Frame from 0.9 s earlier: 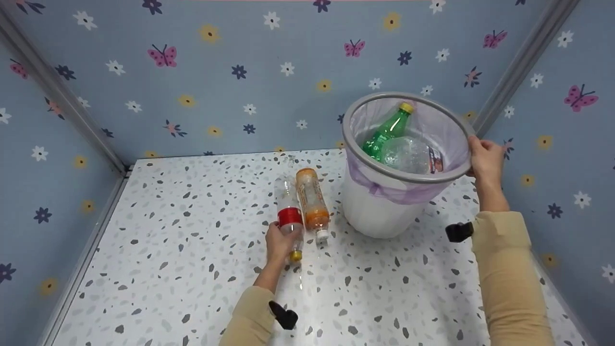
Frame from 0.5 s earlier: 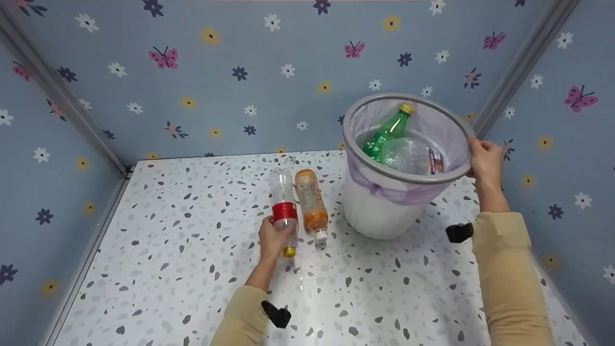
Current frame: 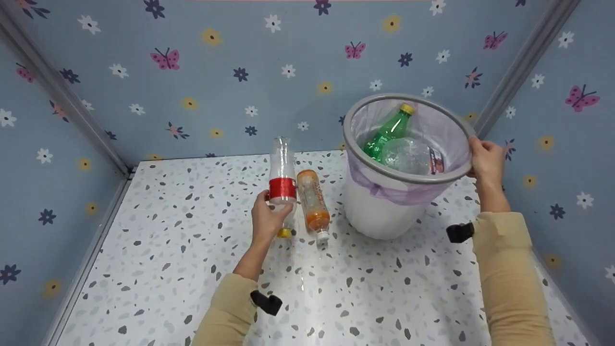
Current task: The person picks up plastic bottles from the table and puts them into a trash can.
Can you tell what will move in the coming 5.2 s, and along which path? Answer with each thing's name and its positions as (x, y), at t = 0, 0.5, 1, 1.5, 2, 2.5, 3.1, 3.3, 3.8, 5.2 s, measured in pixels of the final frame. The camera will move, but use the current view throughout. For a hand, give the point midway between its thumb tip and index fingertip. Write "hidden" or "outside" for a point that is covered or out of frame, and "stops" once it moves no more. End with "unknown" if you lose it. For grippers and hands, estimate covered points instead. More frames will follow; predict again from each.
clear bottle with red label and yellow cap: (282, 185) (288, 163) (307, 137) (336, 116) (360, 112) (382, 122) (400, 129) stops
left hand: (273, 192) (278, 171) (293, 146) (319, 125) (339, 118) (361, 121) (364, 106) (358, 108) (334, 118) (306, 188)

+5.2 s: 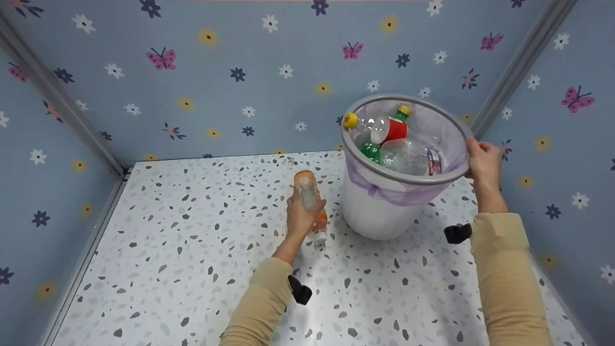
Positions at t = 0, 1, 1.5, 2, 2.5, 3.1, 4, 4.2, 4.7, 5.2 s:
orange-labeled bottle with white cap: (310, 205) (310, 203) (310, 203) (309, 202) (308, 196) (303, 177) (321, 146) (332, 138) (372, 120) (396, 119)
left hand: (304, 189) (302, 205) (307, 206) (308, 208) (306, 202) (297, 185) (311, 160) (321, 153) (357, 135) (383, 128)

